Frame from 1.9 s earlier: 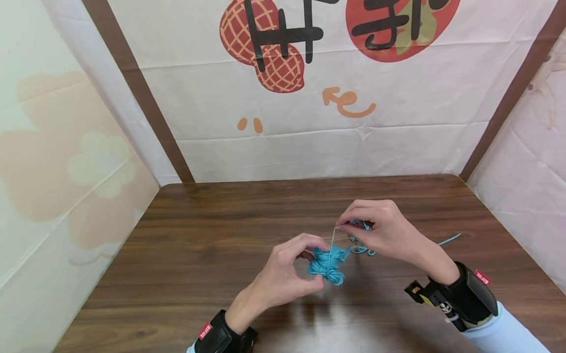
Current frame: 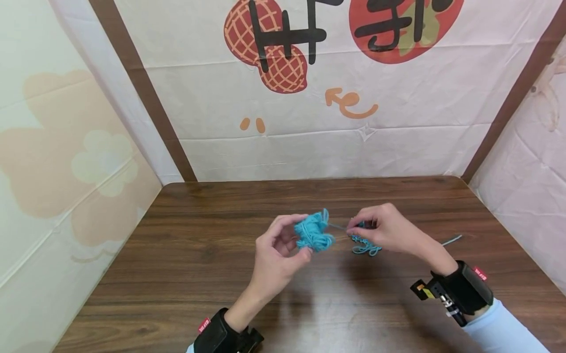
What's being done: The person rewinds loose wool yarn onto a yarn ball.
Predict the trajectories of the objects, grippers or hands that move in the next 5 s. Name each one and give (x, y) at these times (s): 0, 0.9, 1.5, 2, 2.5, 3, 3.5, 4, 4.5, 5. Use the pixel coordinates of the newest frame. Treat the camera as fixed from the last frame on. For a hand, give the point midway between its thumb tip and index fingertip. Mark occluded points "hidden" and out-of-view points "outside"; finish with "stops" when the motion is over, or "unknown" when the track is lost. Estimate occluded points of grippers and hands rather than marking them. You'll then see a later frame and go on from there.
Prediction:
turquoise yarn ball: (314, 231) (320, 243) (328, 261) (332, 265) (336, 270) (337, 273) (339, 273) (317, 237) (305, 226) (320, 245)
loose turquoise yarn: (366, 243) (357, 227) (360, 245) (360, 246) (364, 243) (366, 241) (367, 240) (365, 242) (360, 231) (358, 227)
left hand: (298, 235) (308, 244) (314, 259) (316, 264) (320, 268) (321, 272) (320, 270) (297, 240) (288, 229) (307, 246)
right hand: (337, 233) (320, 269) (323, 249) (327, 236) (336, 221) (343, 213) (346, 211) (345, 224) (326, 270) (322, 265)

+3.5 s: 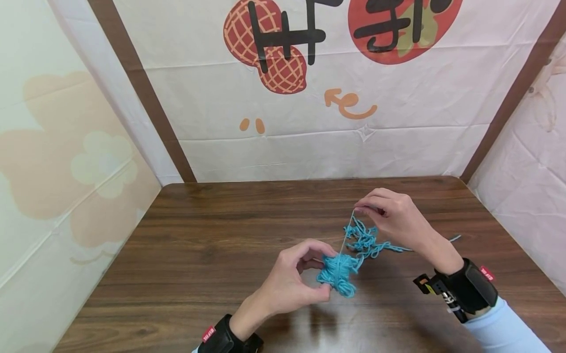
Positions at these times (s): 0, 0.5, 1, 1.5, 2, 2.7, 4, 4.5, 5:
turquoise yarn ball: (339, 274) (316, 237) (304, 226) (320, 245) (325, 257) (331, 263) (333, 265) (310, 229) (315, 241)
loose turquoise yarn: (366, 240) (365, 242) (359, 231) (358, 226) (438, 245) (362, 246) (364, 243) (355, 230) (359, 233)
left hand: (319, 271) (296, 240) (287, 229) (306, 246) (311, 257) (315, 264) (310, 264) (291, 236) (301, 243)
right hand: (346, 211) (345, 224) (326, 270) (321, 265) (326, 242) (332, 227) (341, 217) (324, 267) (320, 277)

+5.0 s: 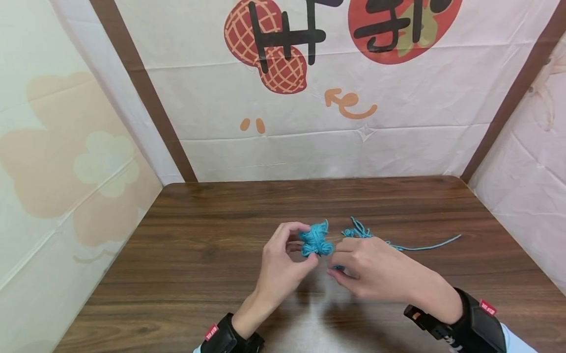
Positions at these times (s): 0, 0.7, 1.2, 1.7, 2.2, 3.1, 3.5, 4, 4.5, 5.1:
turquoise yarn ball: (315, 240) (329, 265) (332, 266) (333, 269) (335, 269) (310, 235) (320, 249) (336, 273) (339, 269) (303, 224)
loose turquoise yarn: (359, 231) (356, 250) (357, 244) (361, 246) (364, 244) (360, 233) (359, 225) (356, 221) (358, 242) (359, 222)
left hand: (302, 242) (317, 263) (317, 266) (317, 269) (316, 268) (294, 238) (314, 251) (321, 268) (322, 270) (289, 229)
right hand: (320, 275) (323, 254) (329, 242) (335, 227) (340, 220) (321, 274) (319, 265) (319, 260) (326, 244) (322, 251)

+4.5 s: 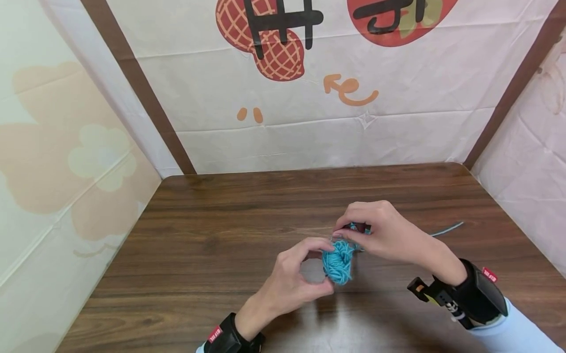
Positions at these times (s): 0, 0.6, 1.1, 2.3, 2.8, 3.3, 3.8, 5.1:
turquoise yarn ball: (338, 262) (301, 217) (313, 224) (333, 257) (305, 224) (312, 229) (322, 240) (336, 259)
loose turquoise yarn: (357, 235) (358, 214) (364, 219) (359, 244) (362, 219) (366, 224) (353, 214) (362, 242)
left hand: (321, 263) (287, 222) (298, 230) (314, 258) (290, 224) (299, 232) (308, 244) (320, 269)
right hand: (325, 237) (321, 243) (316, 254) (323, 226) (312, 250) (314, 261) (322, 246) (327, 222)

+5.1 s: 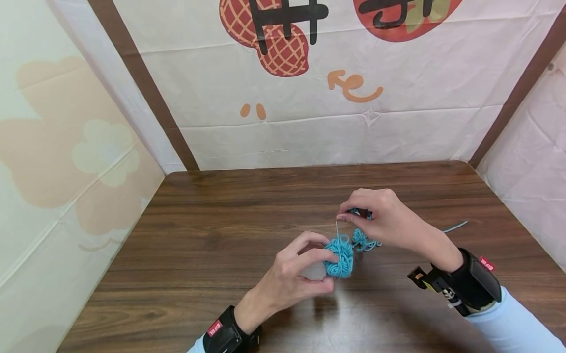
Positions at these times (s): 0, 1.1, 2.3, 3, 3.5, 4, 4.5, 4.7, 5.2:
turquoise yarn ball: (339, 257) (305, 204) (325, 235) (330, 243) (334, 249) (333, 250) (305, 208) (305, 204) (321, 220)
loose turquoise yarn: (364, 240) (359, 215) (357, 237) (361, 243) (367, 239) (368, 236) (432, 234) (360, 217) (353, 218)
left hand: (322, 267) (293, 212) (314, 242) (313, 252) (316, 260) (315, 259) (289, 214) (290, 211) (307, 230)
right hand: (330, 220) (313, 243) (320, 239) (327, 226) (331, 214) (334, 205) (323, 231) (316, 246) (319, 247)

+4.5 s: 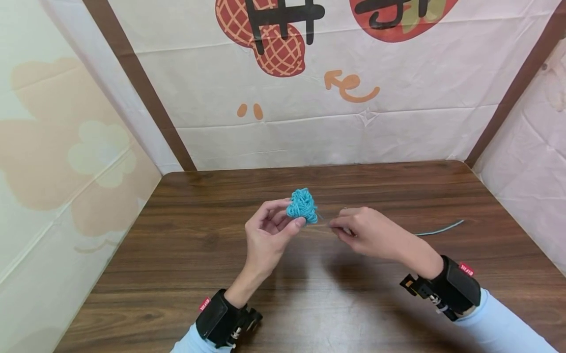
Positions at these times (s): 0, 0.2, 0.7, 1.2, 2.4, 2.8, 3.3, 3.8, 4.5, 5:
turquoise yarn ball: (302, 207) (302, 203) (318, 219) (324, 238) (330, 251) (325, 245) (301, 212) (306, 215) (321, 237) (328, 251)
loose turquoise yarn: (429, 232) (357, 216) (351, 216) (437, 232) (362, 239) (361, 239) (417, 234) (365, 229) (416, 232) (359, 252)
left hand: (286, 213) (287, 210) (305, 229) (309, 244) (310, 257) (305, 249) (281, 218) (292, 224) (305, 246) (310, 259)
right hand: (320, 231) (314, 246) (316, 247) (319, 238) (326, 217) (326, 217) (318, 238) (312, 262) (318, 247) (326, 230)

